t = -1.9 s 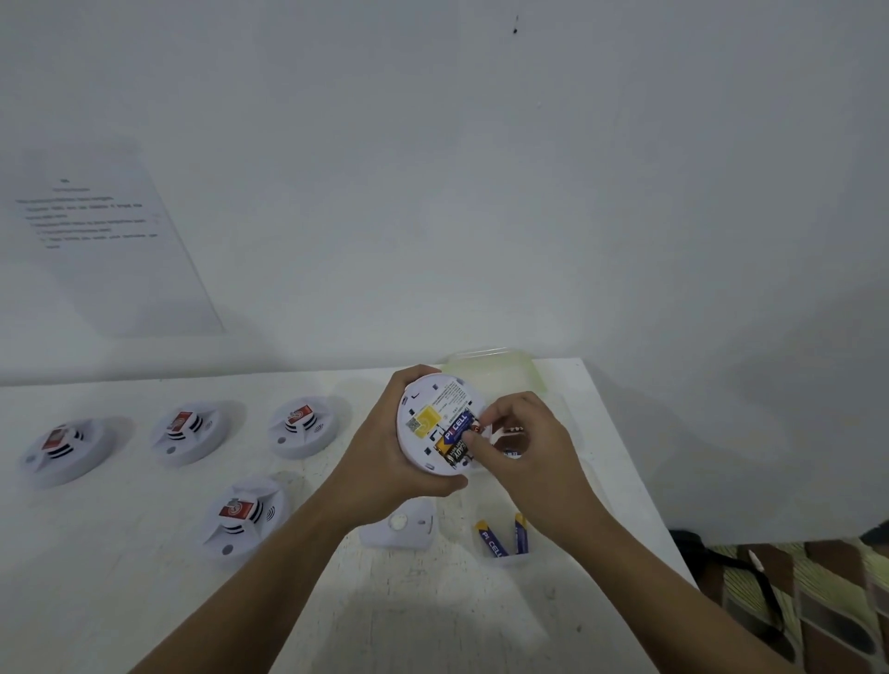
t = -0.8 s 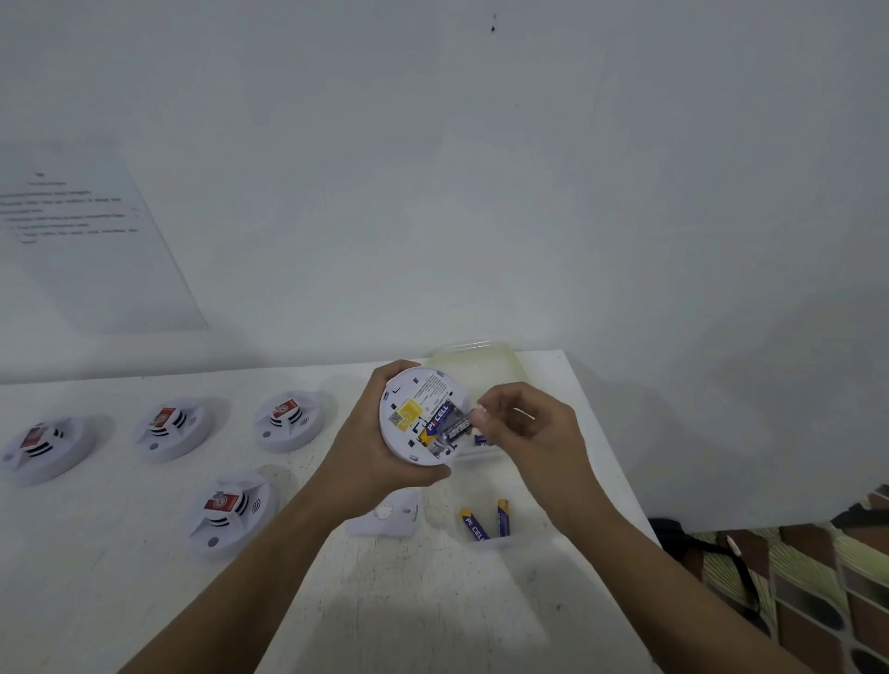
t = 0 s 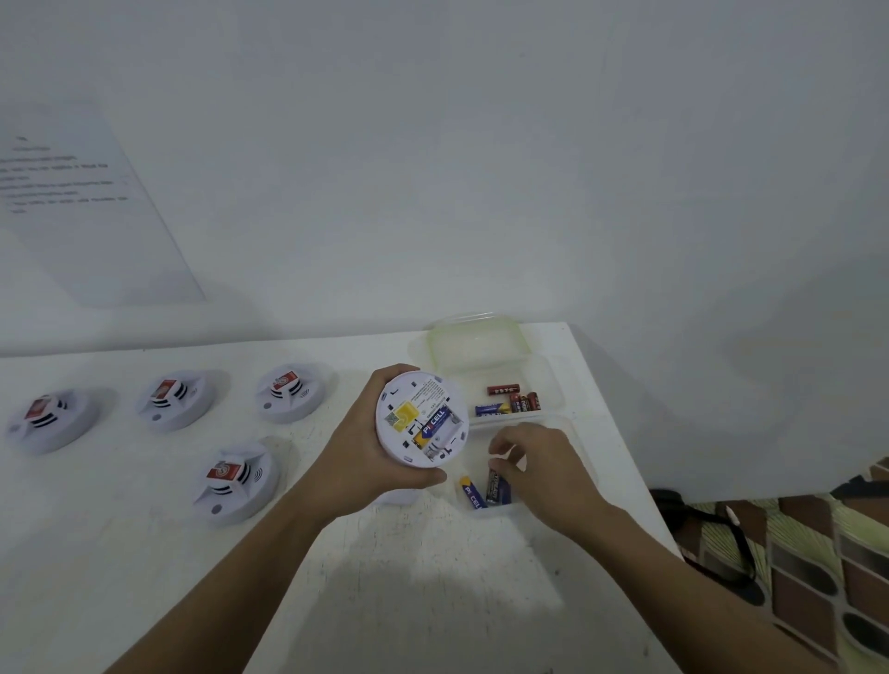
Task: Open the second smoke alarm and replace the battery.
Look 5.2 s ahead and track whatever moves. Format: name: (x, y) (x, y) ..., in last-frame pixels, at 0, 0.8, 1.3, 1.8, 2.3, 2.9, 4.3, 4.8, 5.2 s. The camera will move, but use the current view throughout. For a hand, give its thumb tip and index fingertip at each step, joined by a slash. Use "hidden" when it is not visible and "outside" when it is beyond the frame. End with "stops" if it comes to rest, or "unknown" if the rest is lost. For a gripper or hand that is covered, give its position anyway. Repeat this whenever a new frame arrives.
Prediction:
round white smoke alarm: (421, 418) (426, 386) (430, 395) (429, 400) (423, 384) (431, 386) (422, 391) (427, 386) (425, 406)
blue and yellow PKCELL battery: (432, 425) (440, 391) (444, 400) (445, 399) (439, 392) (443, 397) (437, 409) (502, 377) (502, 487)
left hand: (442, 476)/(423, 379) (454, 435)/(426, 345) (448, 443)/(429, 357) (447, 448)/(427, 362) (446, 437)/(424, 345) (453, 438)/(431, 345) (446, 442)/(429, 358) (445, 439)/(428, 342) (446, 461)/(424, 364)
right hand: (492, 457)/(490, 454) (438, 396)/(451, 374) (432, 418)/(452, 387) (424, 413)/(448, 408) (447, 387)/(455, 375) (453, 374)/(460, 378) (445, 409)/(431, 393) (513, 353)/(498, 364) (497, 448)/(504, 453)

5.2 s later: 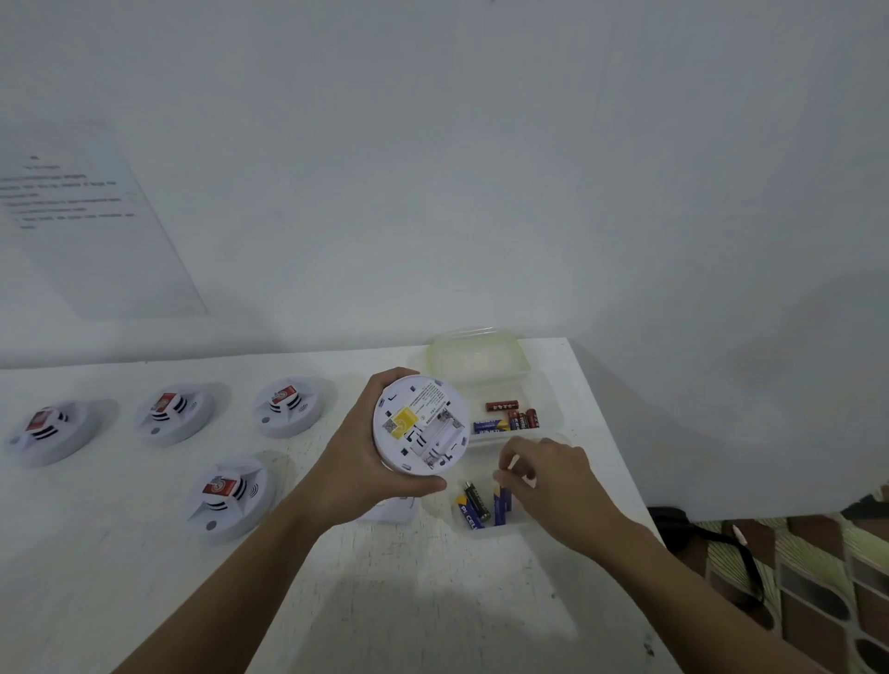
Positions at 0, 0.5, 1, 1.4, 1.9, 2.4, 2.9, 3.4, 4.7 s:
round white smoke alarm: (421, 424) (417, 407) (413, 381) (410, 383) (413, 377) (413, 398) (415, 397) (417, 395) (395, 382)
blue and yellow AA battery: (489, 425) (489, 425) (489, 425) (482, 422) (470, 352) (472, 376) (445, 400) (438, 411) (412, 394)
left hand: (441, 481)/(421, 381) (438, 463)/(417, 367) (433, 428)/(412, 349) (428, 429)/(409, 352) (435, 429)/(413, 341) (439, 451)/(414, 359) (445, 450)/(414, 358) (440, 442)/(418, 354) (415, 428)/(395, 350)
right hand: (493, 467)/(500, 472) (508, 424)/(508, 432) (491, 415)/(482, 411) (483, 418)/(482, 413) (473, 361)/(461, 347) (479, 383)/(489, 363) (453, 394)/(460, 377) (442, 401)/(454, 398) (453, 427)/(456, 409)

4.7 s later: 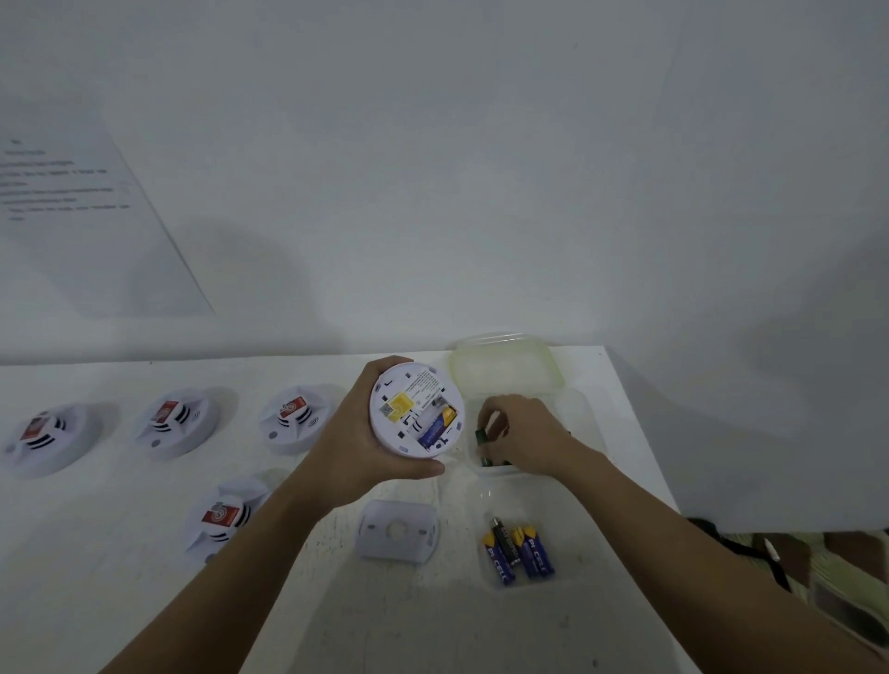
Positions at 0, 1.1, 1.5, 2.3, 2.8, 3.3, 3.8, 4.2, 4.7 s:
round white smoke alarm: (417, 410) (443, 441) (448, 439) (395, 440) (260, 489) (275, 479) stops
white plastic cover plate: (397, 531) (397, 531) (397, 531) (397, 531) (385, 530) (388, 475) (367, 440) (332, 452) (319, 458)
blue and yellow AA battery: (436, 427) (469, 446) (483, 454) (421, 463) (289, 506) (300, 499) (309, 493) (301, 512) (298, 507)
green AA battery: (483, 446) (462, 473) (468, 457) (405, 463) (254, 512) (261, 502) (270, 495) (258, 516) (256, 511)
left hand: (439, 465)/(416, 372) (470, 505)/(449, 399) (469, 504)/(448, 391) (425, 504)/(394, 390) (294, 557)/(265, 436) (300, 546)/(277, 428) (313, 540)/(288, 422) (323, 538)/(296, 419) (326, 528)/(298, 416)
right hand: (479, 452)/(482, 433) (456, 479)/(459, 457) (452, 471)/(496, 392) (464, 406)/(460, 414) (375, 550)/(382, 498) (382, 464)/(385, 451) (361, 430)/(367, 403) (328, 434)/(334, 424) (317, 425)/(305, 444)

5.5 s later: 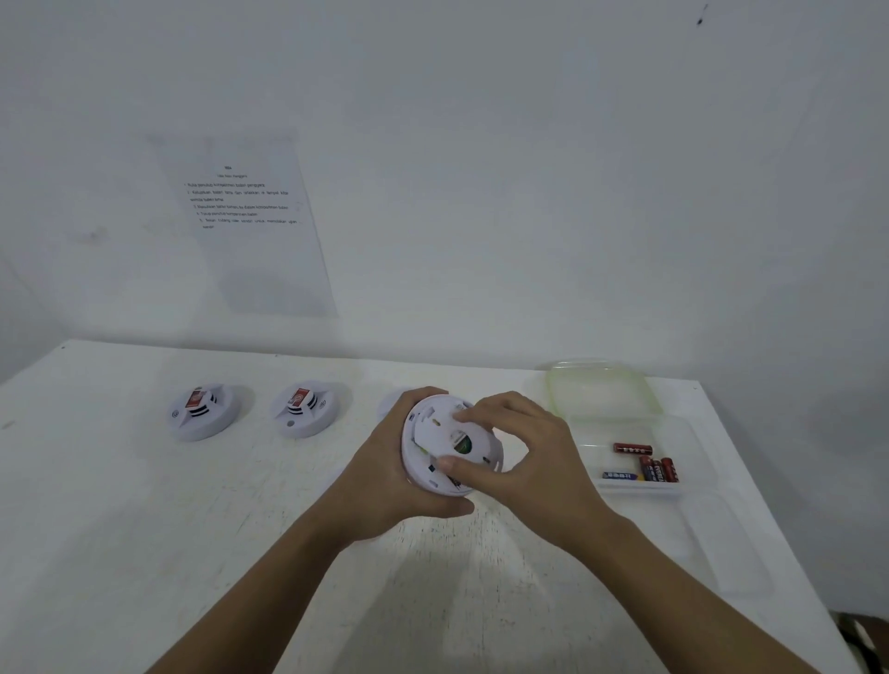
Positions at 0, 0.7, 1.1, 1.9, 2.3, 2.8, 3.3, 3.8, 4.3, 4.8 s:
round white smoke alarm: (447, 445) (443, 435) (447, 429) (453, 433) (451, 445) (460, 440) (405, 426) (242, 418) (233, 448) (235, 456)
left hand: (470, 490)/(456, 399) (473, 485)/(451, 396) (482, 470)/(460, 376) (486, 485)/(470, 386) (477, 508)/(463, 403) (443, 476)/(439, 413) (386, 448)/(369, 390) (219, 447)/(213, 379) (210, 478)/(208, 410) (218, 486)/(213, 421)
right hand: (441, 460)/(450, 417) (429, 448)/(435, 421) (430, 448)/(454, 396) (438, 427)/(480, 416) (447, 419)/(457, 395) (471, 406)/(468, 401) (433, 417)/(427, 379) (247, 430)/(270, 378) (219, 474)/(252, 412) (221, 478)/(251, 422)

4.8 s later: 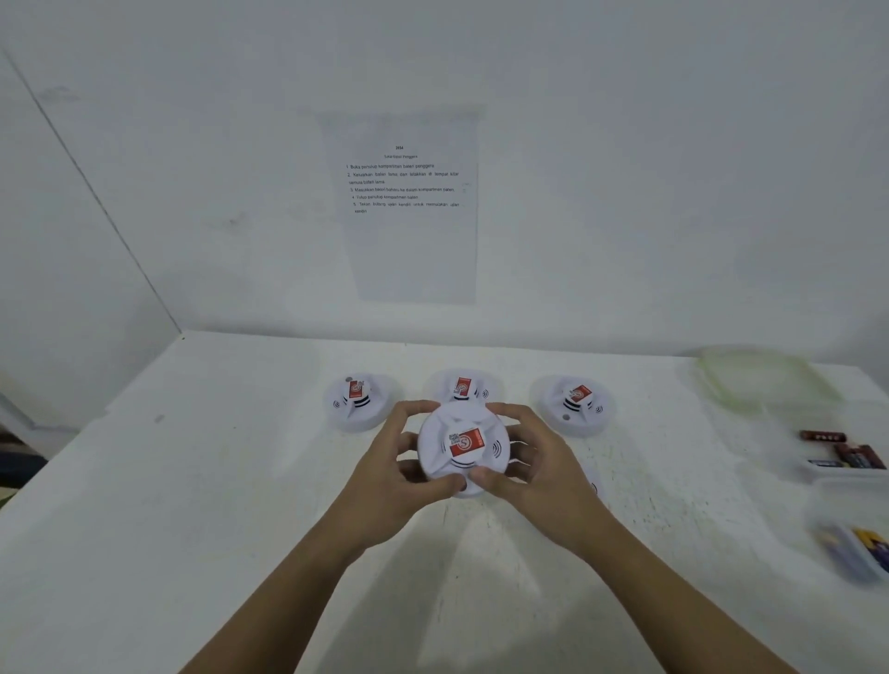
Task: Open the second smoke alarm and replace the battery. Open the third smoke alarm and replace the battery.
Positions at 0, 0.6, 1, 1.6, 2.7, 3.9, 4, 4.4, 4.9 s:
round white smoke alarm: (463, 447) (455, 444) (453, 440) (437, 466) (433, 479) stops
round white smoke alarm: (358, 400) (358, 400) (358, 400) (358, 400) (358, 400) (358, 399) (360, 399) (364, 360) (470, 365)
left hand: (467, 478)/(444, 412) (454, 477)/(433, 410) (452, 470)/(432, 405) (428, 476)/(421, 433) (414, 460)/(414, 435) (366, 428)/(345, 385) (362, 427)/(343, 383) (358, 390)/(335, 332) (466, 400)/(442, 340)
right hand: (469, 471)/(483, 413) (460, 465)/(478, 408) (457, 463)/(476, 404) (441, 480)/(457, 429) (449, 452)/(452, 429) (371, 423)/(380, 394) (370, 421)/(379, 392) (383, 379)/(390, 336) (482, 359)/(491, 325)

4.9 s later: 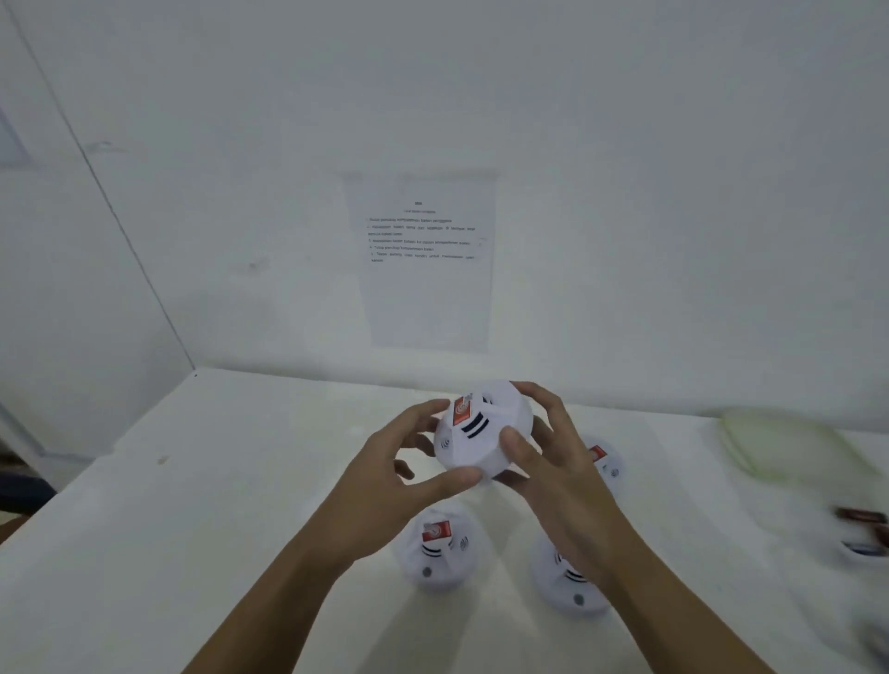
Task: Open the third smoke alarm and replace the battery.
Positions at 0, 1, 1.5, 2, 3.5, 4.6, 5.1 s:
round white smoke alarm: (482, 429) (745, 548) (772, 563) (769, 545) (748, 546) (722, 551) (753, 520)
white plastic cover plate: hidden (766, 538) (829, 570) (841, 554) (879, 510) (812, 619) (812, 619)
left hand: (476, 474)/(454, 402) (774, 612)/(738, 480) (786, 638)/(750, 502) (787, 604)/(729, 483) (783, 616)/(725, 486) (745, 623)/(696, 486) (774, 585)/(726, 458)
right hand: (494, 429)/(504, 389) (702, 559)/(706, 476) (788, 593)/(789, 525) (809, 586)/(783, 506) (825, 496)/(821, 439) (761, 572)/(750, 559) (761, 528)/(749, 486)

